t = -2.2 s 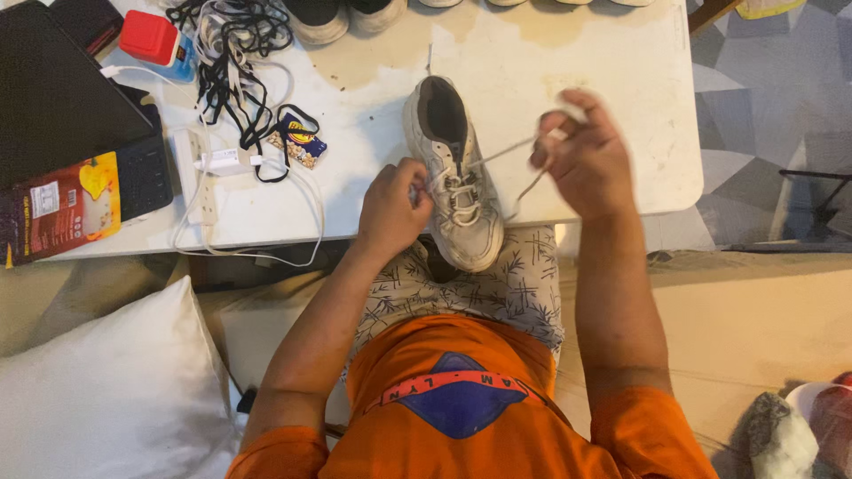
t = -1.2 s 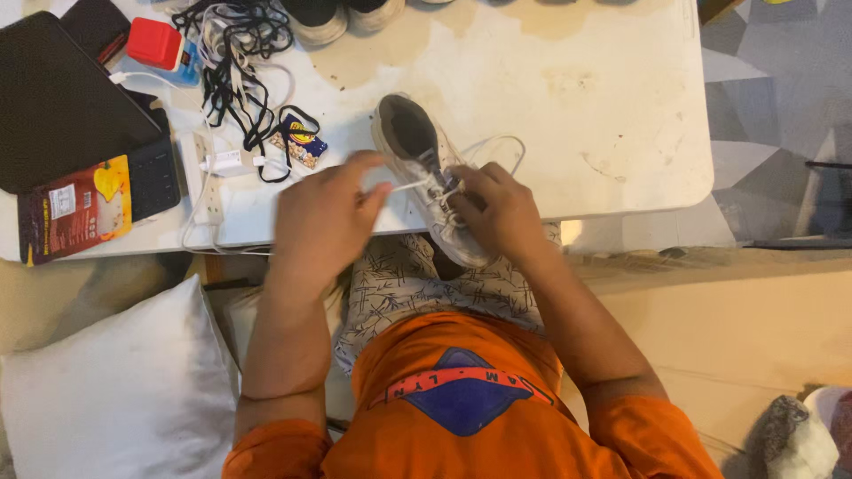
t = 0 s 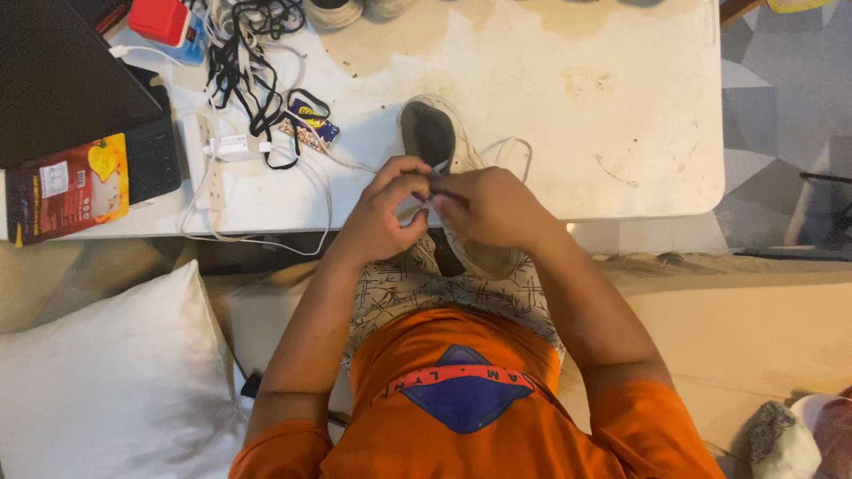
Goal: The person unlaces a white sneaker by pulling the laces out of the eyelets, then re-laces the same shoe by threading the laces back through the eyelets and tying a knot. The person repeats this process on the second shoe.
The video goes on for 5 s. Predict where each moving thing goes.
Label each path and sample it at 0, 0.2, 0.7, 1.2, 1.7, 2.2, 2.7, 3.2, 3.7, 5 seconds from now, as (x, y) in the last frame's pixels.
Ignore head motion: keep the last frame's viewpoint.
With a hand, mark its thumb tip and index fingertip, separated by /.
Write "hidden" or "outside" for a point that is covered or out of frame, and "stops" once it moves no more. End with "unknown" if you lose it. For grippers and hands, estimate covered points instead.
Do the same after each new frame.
white shoelace: (447, 194) (441, 196) (464, 200) (470, 194) (477, 193) (482, 190) (474, 199) (474, 202) (461, 218) (465, 208)
left hand: (422, 212)/(425, 192) (424, 213)/(429, 189) (432, 206)/(429, 190) (449, 204)/(427, 189) (447, 205)/(423, 190) (444, 206)/(420, 196) (439, 205)/(424, 177) (407, 222)/(403, 217) (419, 212)/(419, 216) (417, 206)/(413, 210)
right hand: (442, 205)/(432, 183) (445, 205)/(455, 201) (491, 193)/(507, 202) (550, 174)/(519, 191) (586, 147)/(563, 146) (652, 124)/(669, 105) (558, 167)/(611, 140) (534, 184)/(553, 177) (458, 201)/(456, 192) (473, 191)/(464, 187)

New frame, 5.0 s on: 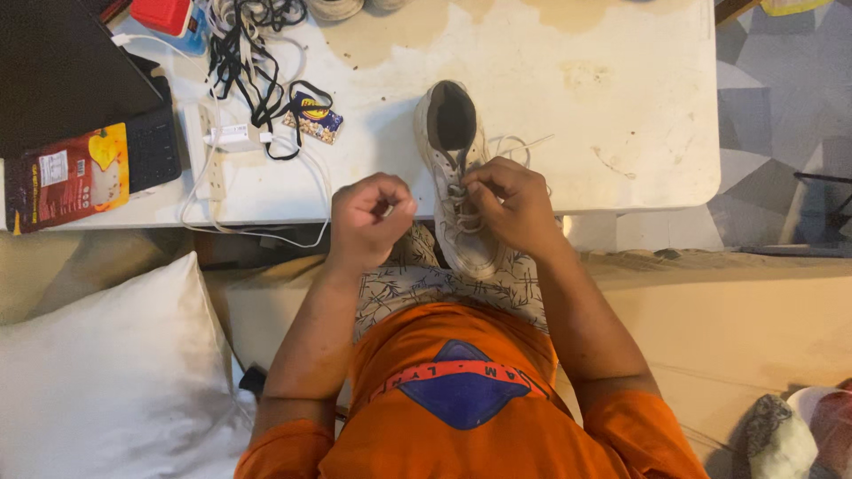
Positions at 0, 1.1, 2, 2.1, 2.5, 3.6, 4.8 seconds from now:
white shoelace: (465, 202) (472, 190) (476, 193) (476, 195) (465, 208) (480, 189) (436, 193)
left hand: (417, 200)/(413, 204) (366, 251)/(362, 239) (365, 264)/(353, 268) (329, 298)/(324, 295) (439, 228)/(440, 212) (474, 196)/(465, 192) (260, 208)/(269, 222)
right hand: (473, 185)/(464, 181) (411, 252)/(407, 241) (494, 194)/(499, 189) (498, 186)/(500, 176) (482, 184)/(457, 155) (497, 179)/(497, 172) (477, 175)/(484, 170)

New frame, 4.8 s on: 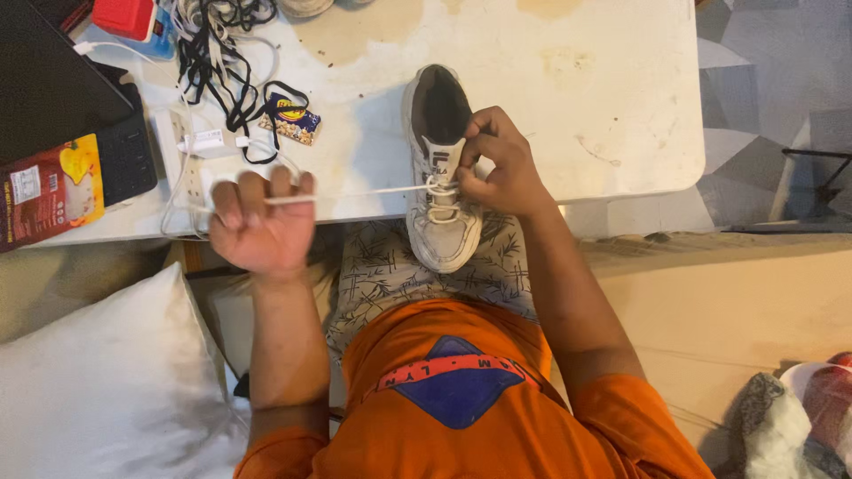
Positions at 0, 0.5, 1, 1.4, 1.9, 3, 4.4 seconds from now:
white sneaker: (442, 169) (440, 173) (445, 172) (432, 179) (434, 171) (420, 176) (422, 172)
white shoelace: (419, 190) (431, 196) (446, 196) (431, 194) (417, 182) (401, 188) (425, 192)
left hand: (239, 212)/(249, 226) (419, 193)/(421, 172) (428, 184)/(423, 177) (391, 204)/(373, 189) (134, 276)/(111, 255) (299, 150)/(293, 154) (436, 207)/(430, 200)
right hand: (462, 170)/(469, 165) (454, 194)/(457, 165) (452, 189)/(466, 171) (455, 173)/(462, 170) (466, 168)/(476, 167) (460, 187)/(434, 144) (439, 192)/(426, 143)

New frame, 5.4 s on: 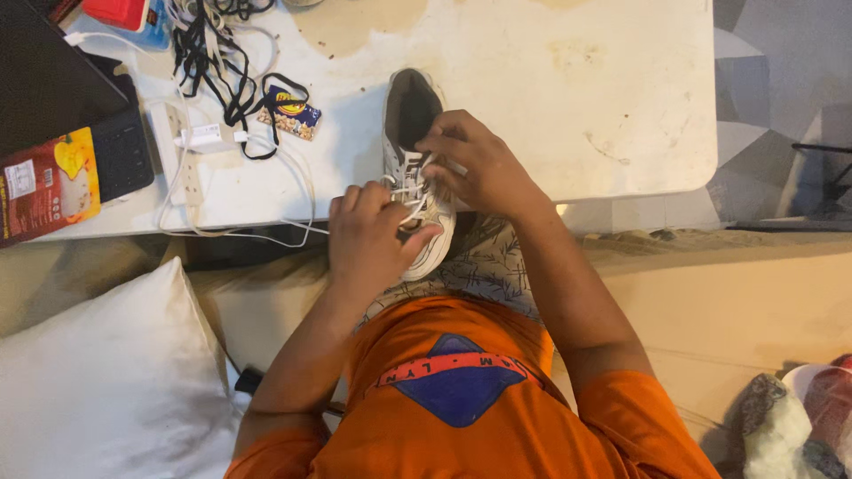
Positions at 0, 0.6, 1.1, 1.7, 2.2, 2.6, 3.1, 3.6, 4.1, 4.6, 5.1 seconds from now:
white sneaker: (418, 173) (423, 159) (426, 157) (423, 153) (418, 150) (419, 146) (424, 156) (420, 157) (415, 158) (415, 165) (418, 158)
white shoelace: (411, 190) (418, 197) (425, 214) (404, 221) (398, 223) (404, 208) (407, 202) (413, 193) (410, 192) (417, 211) (428, 216)
left hand: (433, 237)/(406, 220) (450, 263)/(438, 234) (442, 357)/(434, 336) (385, 329)/(397, 336) (356, 347)/(358, 355) (359, 332)/(365, 330) (355, 289)/(373, 264) (400, 193)/(427, 162) (408, 185)/(409, 157) (414, 183)/(406, 165) (418, 178)/(409, 158)
right hand: (425, 178)/(422, 149) (428, 155)/(429, 133) (430, 150)/(433, 128) (432, 146)/(434, 123) (442, 145)/(447, 127) (447, 139)/(452, 129) (444, 149)/(440, 118) (424, 212)/(418, 182) (429, 211)/(423, 202) (440, 238)/(433, 232) (452, 268)/(446, 254)

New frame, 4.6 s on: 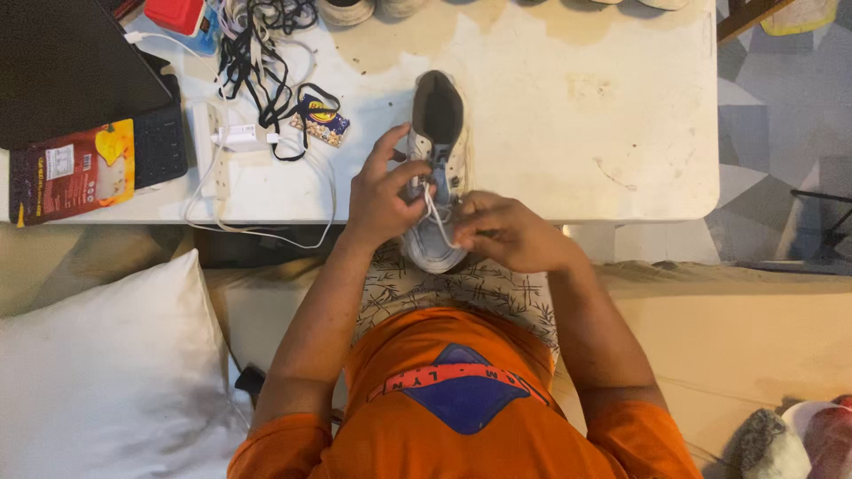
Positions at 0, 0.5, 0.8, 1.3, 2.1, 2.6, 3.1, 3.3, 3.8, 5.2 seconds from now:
white sneaker: (435, 172) (438, 166) (436, 164) (436, 159) (441, 159) (427, 144) stops
white shoelace: (438, 214) (447, 219) (460, 220) (432, 200) (465, 210) (476, 213) (422, 185) (395, 157) (446, 192) (437, 183)
left hand: (433, 188)/(427, 171) (437, 185)/(429, 165) (433, 182)/(429, 163) (433, 193)/(438, 154) (432, 180)/(432, 158) (404, 158)/(412, 137) (417, 192)/(417, 170) (316, 151)/(289, 119) (428, 199)/(435, 170) (431, 198)/(441, 155)
right hand: (459, 241)/(452, 235) (469, 271)/(463, 257) (522, 288)/(511, 290) (437, 204)/(435, 177) (523, 265)/(517, 260) (545, 274)/(537, 273) (448, 203)/(440, 184) (435, 189)/(433, 169) (466, 215)/(468, 208) (437, 192)/(446, 176)

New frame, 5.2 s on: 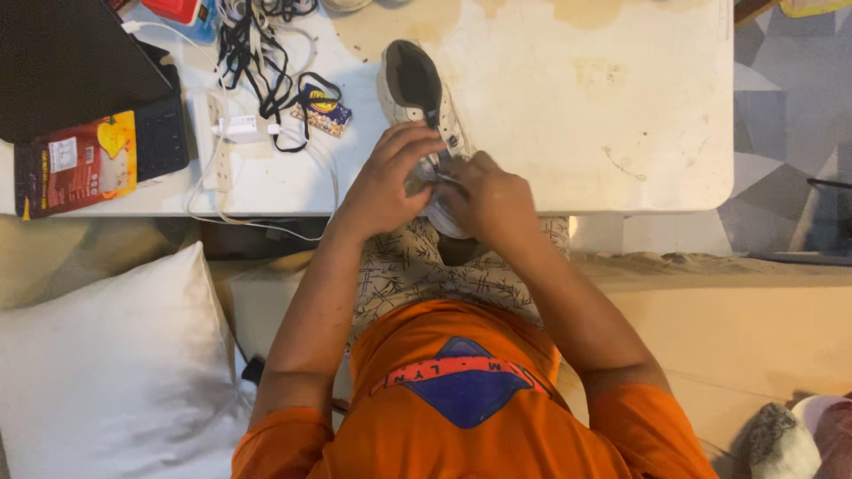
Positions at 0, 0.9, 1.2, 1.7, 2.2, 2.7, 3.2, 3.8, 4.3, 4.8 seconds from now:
white sneaker: (427, 140) (429, 139) (440, 147) (438, 148) (433, 154) (441, 146) (444, 143) (446, 145) (449, 129) (462, 128)
white shoelace: (439, 177) (442, 184) (433, 197) (425, 205) (411, 211) (393, 224) (400, 215) (455, 202) (410, 177) (459, 189)
left hand: (433, 192)/(442, 148) (440, 187)/(442, 175) (426, 207)/(415, 208) (406, 242)/(403, 233) (366, 298)/(372, 257) (314, 323)/(323, 305) (320, 252)/(328, 232) (449, 193)/(449, 190) (327, 248)/(334, 234) (465, 208)/(448, 183)
right hand: (439, 187)/(448, 170) (458, 189)/(441, 159) (456, 193)/(450, 180) (447, 190)/(445, 178) (450, 192)/(446, 179) (450, 190)/(449, 177) (460, 189)/(452, 152) (469, 192)/(447, 167) (474, 177)/(461, 153) (464, 178)/(450, 155)

